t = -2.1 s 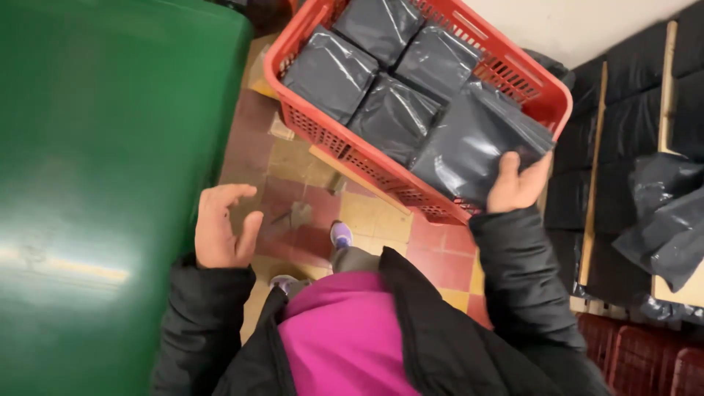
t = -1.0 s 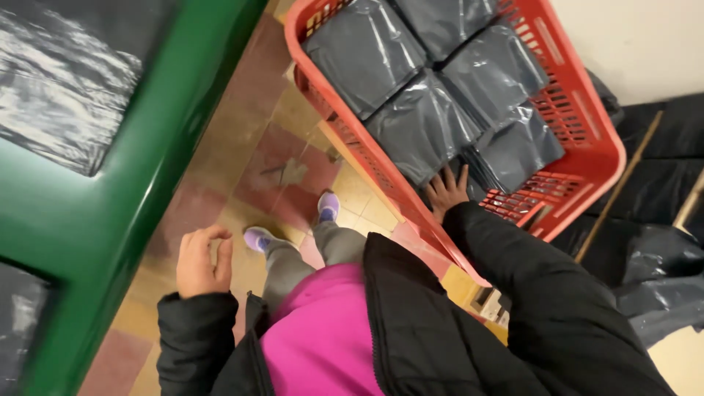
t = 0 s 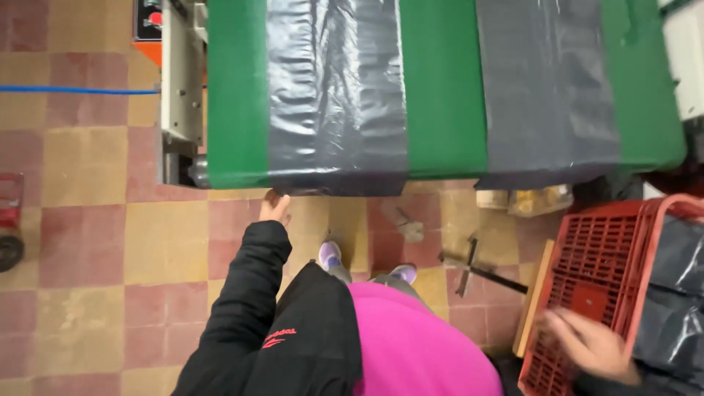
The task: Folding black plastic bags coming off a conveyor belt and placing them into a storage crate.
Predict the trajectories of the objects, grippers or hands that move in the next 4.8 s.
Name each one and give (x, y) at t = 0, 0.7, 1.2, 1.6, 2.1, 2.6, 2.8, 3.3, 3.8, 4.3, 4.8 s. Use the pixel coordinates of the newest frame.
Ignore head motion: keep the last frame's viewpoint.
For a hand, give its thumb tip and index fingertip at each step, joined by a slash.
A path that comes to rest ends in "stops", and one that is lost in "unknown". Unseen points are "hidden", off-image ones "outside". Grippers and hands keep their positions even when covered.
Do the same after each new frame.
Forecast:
black plastic bag: (337, 93) (348, 103) (319, 67) (310, 76) (303, 95) (308, 126) (313, 125) (331, 126) (334, 147) outside outside
black plastic bag: (548, 88) (548, 88) (548, 88) (548, 88) (548, 88) (548, 88) (548, 88) (548, 88) (548, 88) (548, 88) (527, 41)
left hand: (293, 201)/(282, 194) (288, 167)/(276, 171) (242, 22)/(253, 29) (257, 41)/(253, 34) (311, 87)/(313, 77) (223, 110)/(249, 107) (266, 157)/(246, 119) (315, 180)/(312, 175) (309, 139)/(297, 145) (409, 185)/(419, 159) (505, 148)/(527, 141)
right hand: (556, 324)/(541, 317) (420, 196)/(424, 185) (394, 45)/(380, 51) (362, 35)/(372, 24) (348, 58)/(350, 43) (354, 151)/(348, 147) (364, 159)/(359, 153) (316, 185)/(299, 170) (357, 170)/(349, 166) (466, 211)/(458, 200) (557, 179)/(565, 165)

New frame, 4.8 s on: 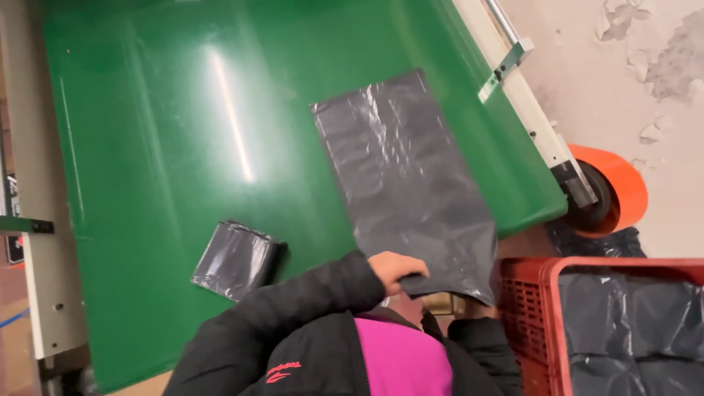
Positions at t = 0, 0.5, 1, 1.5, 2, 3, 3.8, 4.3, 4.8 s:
black plastic bag: (235, 261) (235, 261) (235, 261) (235, 261) (235, 261) (235, 261) (277, 154) (282, 180) (447, 279)
black plastic bag: (405, 185) (420, 111) (420, 103) (435, 113) (454, 112) (420, 123) (256, 144) (282, 163) (507, 261)
left hand: (405, 284)/(422, 276) (370, 71)/(369, 69) (378, 74)/(364, 60) (341, 93)/(377, 104) (396, 160)/(393, 138) (400, 110)/(385, 109) (249, 141)/(233, 135) (273, 163)/(265, 152) (469, 243)/(496, 225)
right hand: (470, 285)/(475, 268) (479, 93)/(487, 80) (456, 80)/(463, 63) (485, 120)/(483, 113) (483, 155)/(478, 144) (432, 164)/(431, 164) (287, 163)/(293, 146) (298, 176)/(323, 137) (490, 299)/(508, 287)

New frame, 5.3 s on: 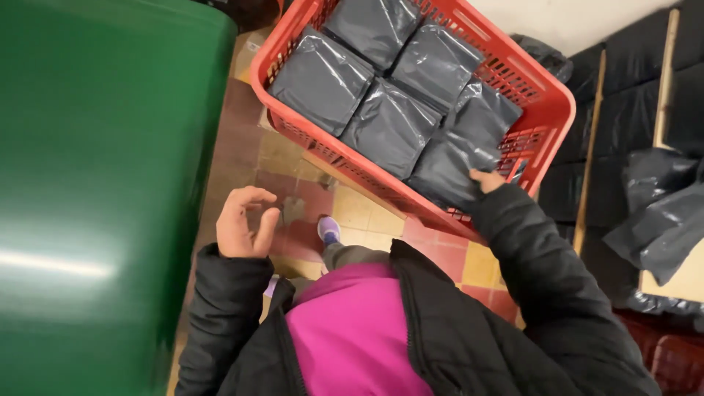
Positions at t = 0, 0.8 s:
left hand: (273, 208)/(263, 194) (208, 392)/outside
right hand: (471, 167)/(477, 166) (290, 278)/(286, 280)

